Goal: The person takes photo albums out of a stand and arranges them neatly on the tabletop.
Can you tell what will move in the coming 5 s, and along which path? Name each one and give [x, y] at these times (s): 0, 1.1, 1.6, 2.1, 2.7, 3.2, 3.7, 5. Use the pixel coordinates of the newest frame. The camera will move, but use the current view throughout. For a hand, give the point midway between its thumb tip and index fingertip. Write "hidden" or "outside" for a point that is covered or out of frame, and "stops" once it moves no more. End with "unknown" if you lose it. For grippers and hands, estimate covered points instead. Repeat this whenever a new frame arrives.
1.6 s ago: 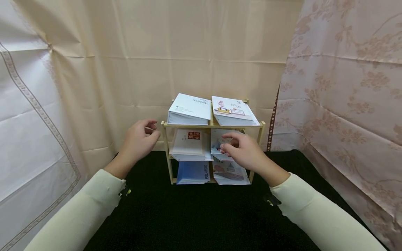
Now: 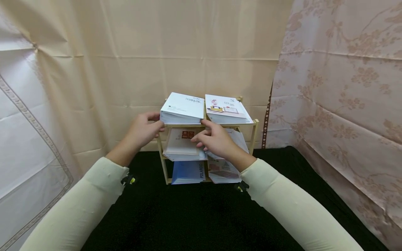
white photo album with black lettering: [183, 108] [182, 114] [182, 117] [178, 122] [176, 129] [175, 140] [173, 159] [141, 179]
left hand: [165, 118] [160, 118] [159, 123] [153, 135] [152, 148] [152, 155] [151, 175] [125, 196]
right hand: [200, 126] [202, 125] [201, 129] [198, 139] [196, 150] [195, 162] [192, 179] [163, 195]

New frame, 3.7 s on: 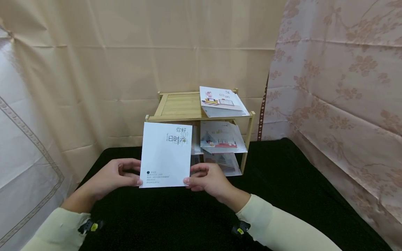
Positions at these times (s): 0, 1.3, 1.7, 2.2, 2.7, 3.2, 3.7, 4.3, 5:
white photo album with black lettering: [166, 155] [136, 175] [133, 174] [132, 170] [133, 167] [133, 167] [130, 165] [132, 166] [134, 168]
left hand: [144, 173] [118, 194] [113, 194] [111, 187] [111, 180] [111, 177] [108, 177] [110, 177] [105, 172]
right hand: [187, 175] [157, 192] [151, 191] [147, 185] [145, 185] [145, 182] [140, 182] [142, 181] [147, 185]

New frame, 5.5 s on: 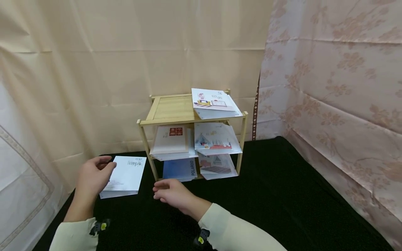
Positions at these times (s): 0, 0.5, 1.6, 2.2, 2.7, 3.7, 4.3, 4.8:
photo album with furniture illustration: [215, 103] [215, 103] [215, 103] [215, 103] [215, 103] [215, 105] [215, 110] [215, 115]
left hand: [113, 160] [136, 149] [183, 136] [189, 117] [194, 112] [198, 113] [196, 113] [197, 116]
right hand: [154, 190] [179, 174] [225, 135] [236, 121] [236, 119] [236, 117] [237, 120] [237, 124]

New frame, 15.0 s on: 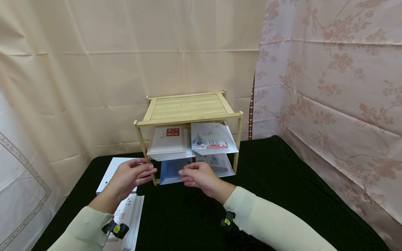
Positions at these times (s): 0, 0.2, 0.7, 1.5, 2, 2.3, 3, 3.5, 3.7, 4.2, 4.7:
cream photo album with red square characters: [169, 142] [169, 142] [169, 142] [169, 142] [169, 143] [169, 143] [169, 146] [171, 150] [170, 151] [170, 154] [170, 157]
left hand: [150, 161] [152, 160] [153, 157] [157, 154] [157, 154] [156, 153] [153, 153] [150, 153] [150, 154] [150, 158] [150, 162]
right hand: [182, 170] [183, 166] [184, 160] [185, 156] [185, 155] [185, 155] [185, 158] [186, 161] [186, 163] [186, 166] [188, 161]

